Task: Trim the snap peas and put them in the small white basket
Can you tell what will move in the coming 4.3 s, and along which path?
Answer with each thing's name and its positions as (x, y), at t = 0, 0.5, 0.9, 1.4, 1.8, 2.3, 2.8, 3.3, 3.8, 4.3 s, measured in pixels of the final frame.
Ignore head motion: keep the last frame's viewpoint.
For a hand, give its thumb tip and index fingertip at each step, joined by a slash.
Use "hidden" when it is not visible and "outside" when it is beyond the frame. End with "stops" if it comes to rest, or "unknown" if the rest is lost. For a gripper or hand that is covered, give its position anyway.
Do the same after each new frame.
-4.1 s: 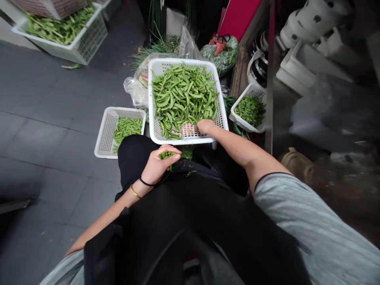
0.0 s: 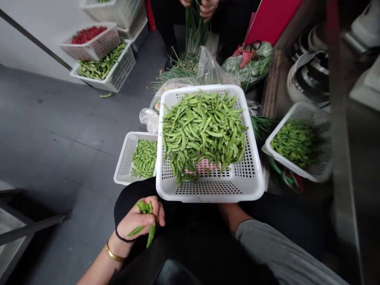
bunch of green snap peas: (146, 219) (150, 213) (152, 225) (171, 247) (186, 261) (174, 270) (178, 283) outside (165, 264) (173, 276)
left hand: (152, 220)/(154, 217) (156, 215)/(159, 213) (166, 234)/(163, 223) (190, 256)/(186, 244) (201, 271)/(199, 242) (192, 275)/(190, 254) outside/(193, 273) outside (186, 263)/(181, 248) outside/(192, 269)

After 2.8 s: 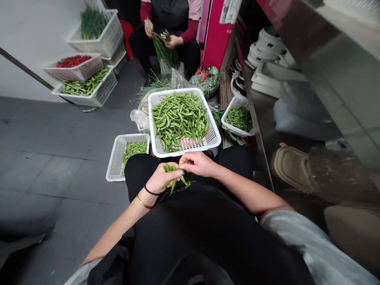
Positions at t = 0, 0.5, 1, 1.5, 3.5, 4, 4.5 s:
bunch of green snap peas: (173, 174) (176, 176) (164, 168) (170, 176) hidden hidden hidden
left hand: (184, 172)/(181, 173) (186, 175)/(183, 176) (175, 161)/(172, 163) (180, 177)/(181, 171) unknown
right hand: (180, 167)/(182, 168) (184, 170)/(186, 171) (196, 166)/(195, 160) (185, 178)/(191, 179) (193, 140)/(195, 138) (195, 145)/(195, 143) (195, 144)/(192, 140)

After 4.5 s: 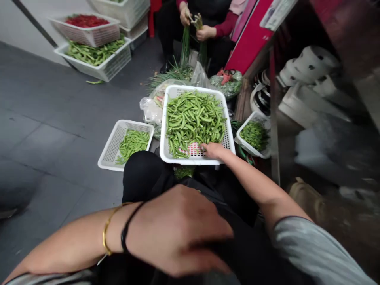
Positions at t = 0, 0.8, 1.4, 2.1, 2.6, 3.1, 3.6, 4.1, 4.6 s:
left hand: outside/(243, 271) (191, 156)/(190, 153) (193, 144)/(190, 144) (200, 171)/(201, 175) (191, 167)/(194, 170) (193, 185)/(191, 182) (198, 176)/(193, 192) (200, 166)/(200, 175) (175, 162)/(173, 163)
right hand: (205, 152)/(203, 146) (205, 143)/(202, 138) (201, 145)/(199, 138) (200, 167)/(201, 169) (208, 171)/(209, 176) (195, 178)/(197, 184) (200, 179)/(198, 184) (202, 168)/(205, 176) (207, 165)/(214, 165)

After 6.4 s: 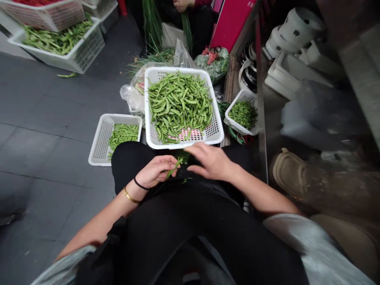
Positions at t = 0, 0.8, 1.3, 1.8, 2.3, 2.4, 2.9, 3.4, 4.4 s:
handful of green snap peas: (175, 166) (158, 154) (157, 147) (180, 165) (174, 174) (176, 174) (178, 167) (171, 157) (156, 146)
left hand: (178, 167)/(178, 167) (162, 145)/(164, 144) (168, 146)/(166, 147) (182, 158)/(183, 162) (181, 166)/(184, 173) (185, 172)/(183, 177) (181, 170)/(179, 176) (173, 147)/(178, 155) (168, 144)/(165, 152)
right hand: (191, 165)/(190, 154) (195, 138)/(200, 143) (193, 139)/(196, 138) (182, 179)/(185, 180) (189, 168)/(186, 157) (186, 168)/(184, 169) (183, 168)/(187, 171) (180, 150)/(181, 155) (177, 133)/(178, 130)

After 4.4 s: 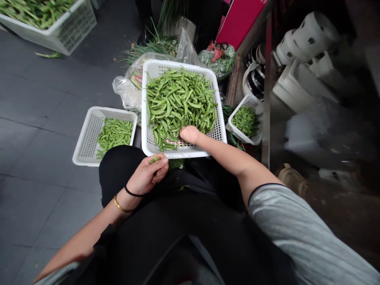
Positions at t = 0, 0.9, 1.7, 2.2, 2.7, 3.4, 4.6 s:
handful of green snap peas: (155, 161) (166, 167) (176, 186) (164, 174) (151, 171) (166, 168) (149, 174)
left hand: (169, 159)/(165, 168) (178, 167)/(174, 167) (182, 192)/(185, 196) (168, 166)/(174, 170) (163, 164)/(158, 174) (180, 167)/(174, 168) (162, 171)/(161, 175)
right hand: (177, 138)/(178, 134) (183, 175)/(182, 173) (193, 185)/(191, 179) (197, 180)/(195, 185) (191, 140)/(191, 137) (181, 173)/(185, 174) (196, 193)/(205, 200)

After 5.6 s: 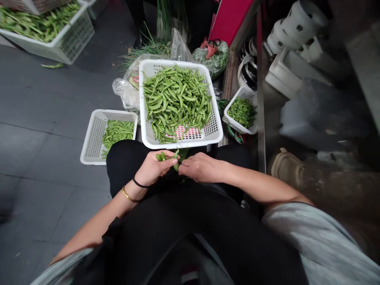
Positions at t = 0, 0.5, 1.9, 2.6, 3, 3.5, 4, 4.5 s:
handful of green snap peas: (167, 160) (166, 173) (156, 158) (169, 171) (172, 176) (154, 155) (157, 160) (172, 161)
left hand: (179, 160)/(179, 158) (174, 176)/(180, 176) (168, 149)/(171, 154) (180, 170)/(182, 167) (183, 175)/(183, 177) (162, 147)/(163, 147) (170, 159)/(165, 161) (183, 164)/(180, 161)
right hand: (182, 175)/(182, 175) (195, 168)/(193, 153) (185, 125)/(184, 125) (191, 168)/(192, 165) (189, 172)/(185, 169) (176, 169)/(181, 173) (187, 120)/(185, 119) (183, 157)/(180, 156)

